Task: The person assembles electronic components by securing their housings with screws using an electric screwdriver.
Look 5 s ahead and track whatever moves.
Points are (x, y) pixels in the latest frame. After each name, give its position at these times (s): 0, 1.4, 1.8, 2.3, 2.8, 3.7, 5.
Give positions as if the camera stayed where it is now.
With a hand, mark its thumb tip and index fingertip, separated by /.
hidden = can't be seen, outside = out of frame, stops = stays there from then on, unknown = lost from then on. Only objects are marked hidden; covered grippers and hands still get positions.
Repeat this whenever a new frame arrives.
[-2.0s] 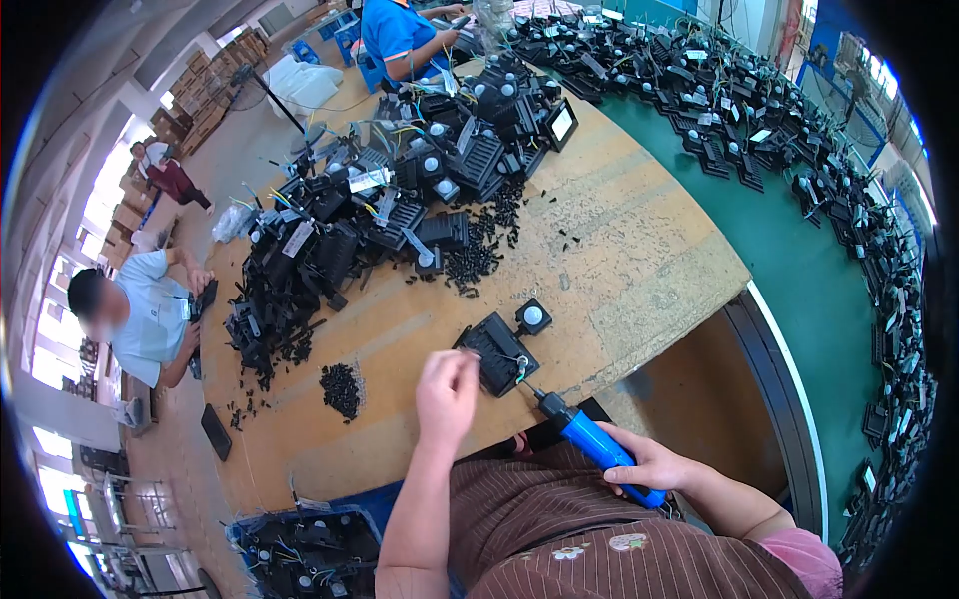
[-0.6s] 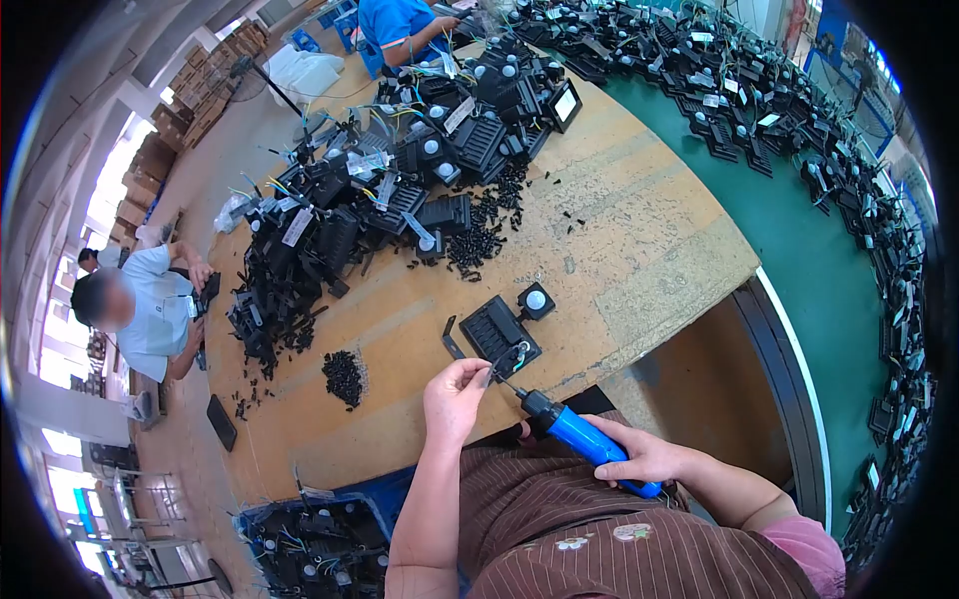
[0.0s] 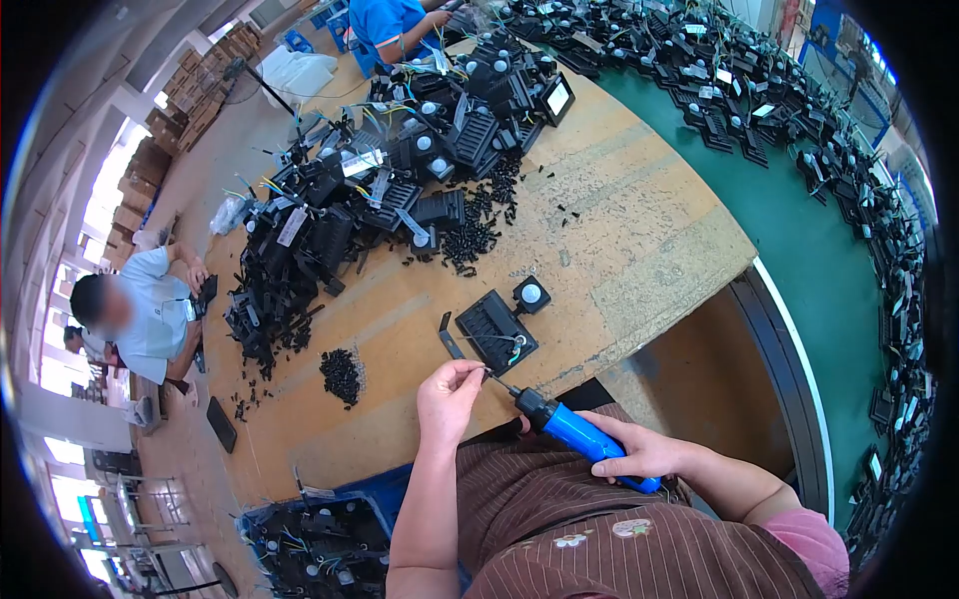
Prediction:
blue electric screwdriver: (580, 436) (598, 430) (596, 429) (594, 427) (608, 434) (603, 436) (643, 414)
black sensor floodlight with cable: (496, 332) (497, 327) (497, 325) (501, 326) (515, 334) (516, 335) (456, 354)
left hand: (479, 371)/(480, 365) (507, 365)/(507, 344) (504, 364)/(505, 341) (486, 323)/(484, 290) (495, 331)/(496, 296) (497, 335)/(500, 298) (443, 383)/(433, 364)
right hand: (592, 472)/(577, 410) (608, 461)/(591, 412) (604, 459)/(589, 409) (604, 459)/(589, 409) (618, 465)/(600, 414) (612, 460)/(593, 418) (649, 449)/(636, 398)

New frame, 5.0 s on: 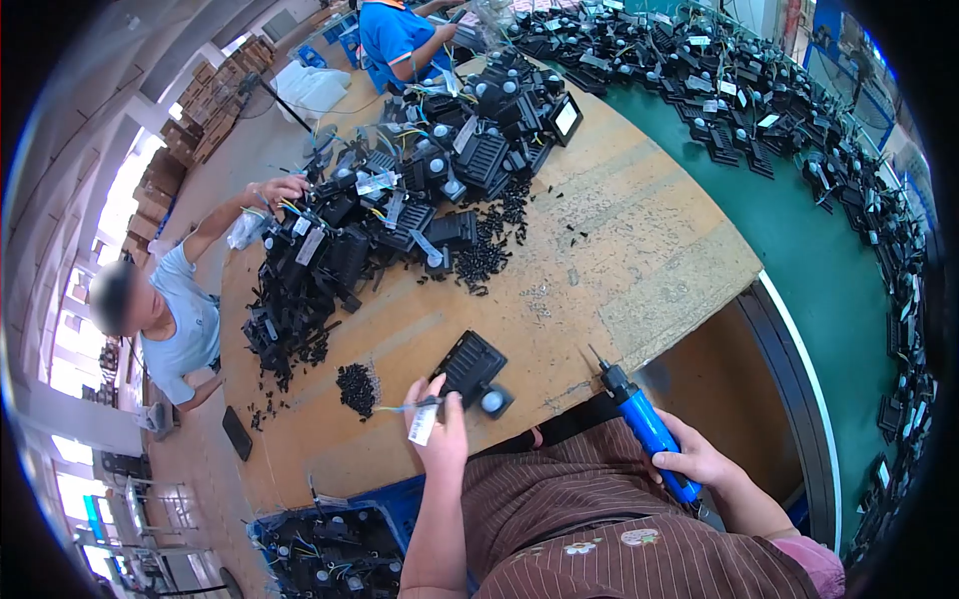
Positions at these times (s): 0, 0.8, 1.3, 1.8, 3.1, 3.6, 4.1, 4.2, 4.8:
blue electric screwdriver: (647, 428) (632, 415) (630, 415) (631, 420) (620, 443) (647, 428) (643, 427) (642, 430) (588, 455)
black sensor floodlight with cable: (468, 370) (452, 323) (473, 359) (490, 352) stops
left hand: (455, 398)/(446, 380) (408, 316)/(422, 314) (431, 341)/(430, 316) (487, 294)/(482, 287) (532, 363)/(542, 359) (547, 319)/(547, 311) (543, 314)/(539, 314) (512, 326)/(509, 325) (480, 401)/(479, 395)
right hand: (652, 462)/(641, 413) (638, 448)/(627, 401) (638, 448)/(628, 399) (638, 451)/(626, 404) (631, 486)/(616, 426) (654, 468)/(640, 414) (651, 465)/(637, 412) (650, 468)/(636, 415) (599, 488)/(579, 438)

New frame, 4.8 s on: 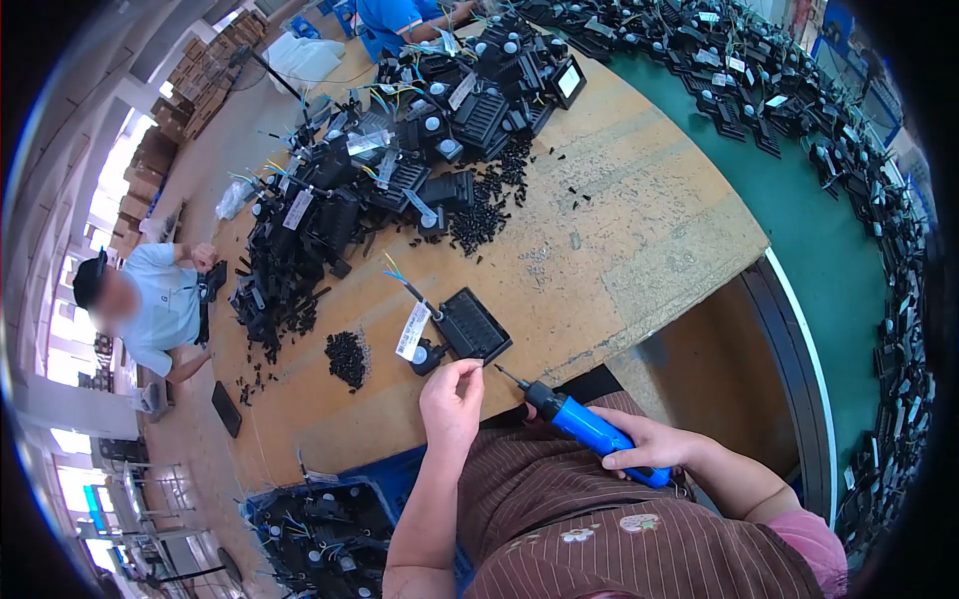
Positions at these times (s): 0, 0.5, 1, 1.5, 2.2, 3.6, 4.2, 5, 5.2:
black sensor floodlight with cable: (470, 328) (470, 328) (470, 328) (470, 328) (513, 298) (512, 309) (495, 321) (487, 329) (488, 327)
left hand: (476, 371)/(475, 364) (484, 365)/(485, 358) (485, 362)/(485, 355) (489, 358)/(487, 352) (491, 341)/(488, 342) (486, 355)/(493, 338) (481, 357)/(502, 319) (487, 376)/(516, 329) (487, 377)/(517, 330)

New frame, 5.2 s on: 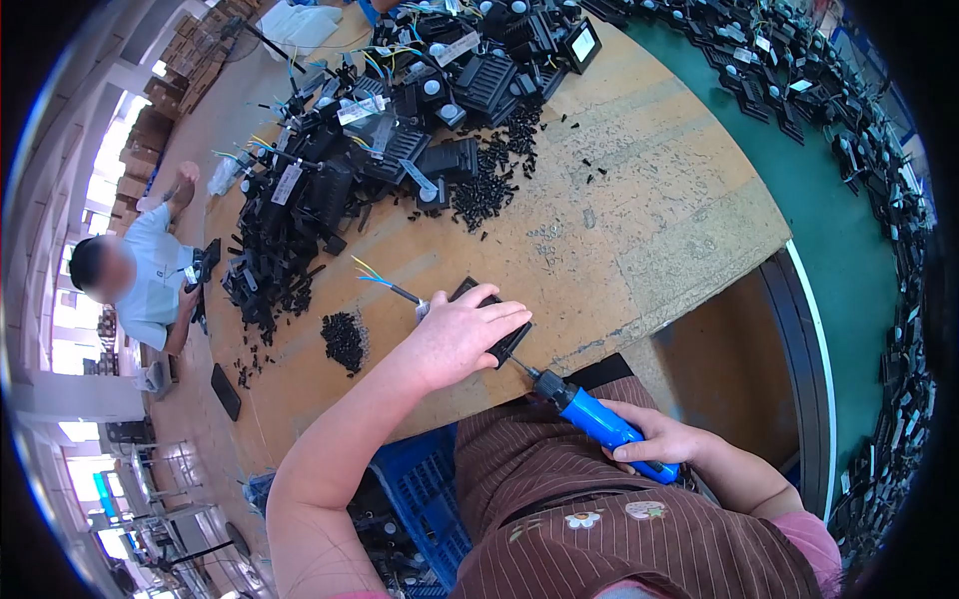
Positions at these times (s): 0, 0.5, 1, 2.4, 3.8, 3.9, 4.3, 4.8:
blue electric screwdriver: (601, 422) (601, 417) (596, 412) (629, 393) (626, 396) (624, 396) (635, 386) (629, 379)
black sensor floodlight with cable: (493, 319) (491, 316) (489, 312) (289, 388) stops
black sensor floodlight with cable: (450, 159) (450, 159) (450, 159) (450, 161) (499, 319) (504, 313) (487, 325) (468, 319)
left hand: (492, 366)/(524, 317) (491, 362)/(523, 315) (491, 362)/(523, 310) (456, 183)/(426, 172) (473, 283)/(454, 297) (477, 271)/(465, 285) (462, 305)/(475, 280) (314, 272)/(312, 269)
right hand: (612, 458)/(587, 405) (609, 445)/(584, 404) (611, 452)/(587, 402) (629, 444)/(622, 381) (624, 443)/(620, 379) (624, 441)/(619, 376) (636, 432)/(635, 369) (627, 425)/(631, 365)

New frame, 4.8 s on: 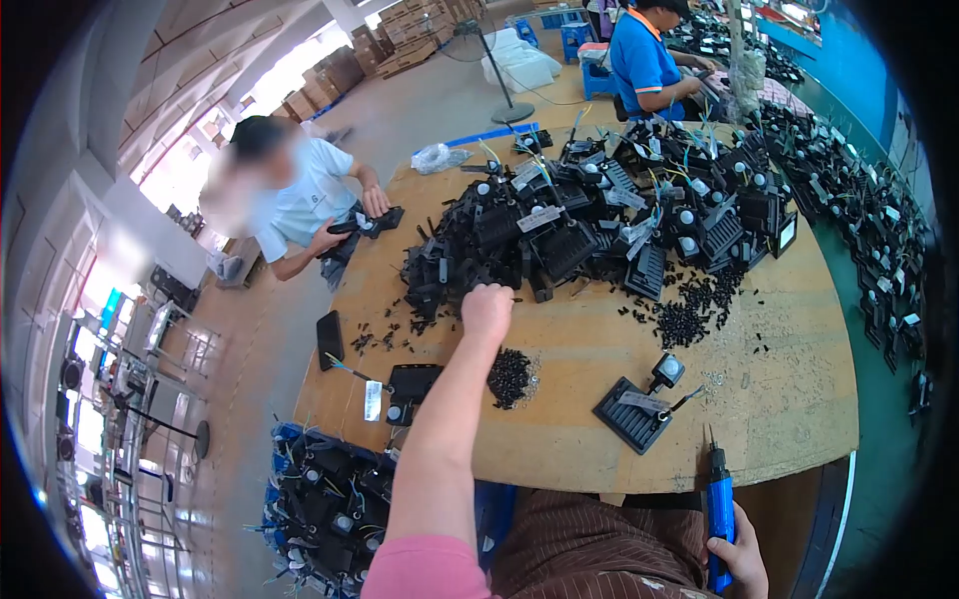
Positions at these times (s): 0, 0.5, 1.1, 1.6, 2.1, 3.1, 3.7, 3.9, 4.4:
black U-shaped metal bracket: hidden (498, 258) (533, 311) (644, 380) (644, 380) (644, 380) (644, 380) (610, 368) (591, 306)
left hand: (510, 303)/(507, 299) (515, 276)/(512, 276) (542, 342)/(538, 339) (644, 453)/(646, 442) (630, 463)/(639, 450) unknown

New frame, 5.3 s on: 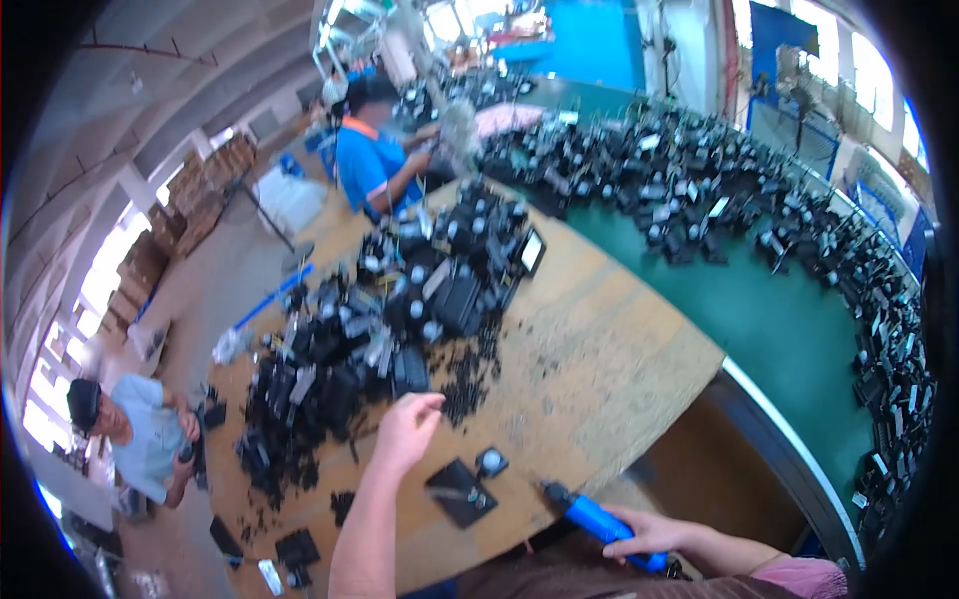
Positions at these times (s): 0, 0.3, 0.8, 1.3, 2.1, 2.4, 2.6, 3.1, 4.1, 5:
blue electric screwdriver: (601, 523) (600, 525) (598, 525) (612, 549) (591, 568) (591, 564) (598, 564) (600, 559) (593, 558) (602, 551)
left hand: (446, 422)/(443, 402) (470, 395)/(467, 389) (457, 391)/(454, 389) (408, 523)/(412, 517) (480, 538)/(484, 534) (482, 533)/(487, 533) (487, 531)/(492, 529) (485, 524)/(493, 521) (479, 515)/(490, 507) (471, 523)/(462, 514)
right hand: (603, 554)/(589, 516) (601, 552)/(590, 513) (599, 552)/(589, 511) (627, 582)/(595, 536) outside/(578, 556) (609, 597)/(578, 552) (622, 584)/(581, 565) (617, 587)/(585, 550) (611, 591)/(578, 545) (617, 578)/(590, 540)

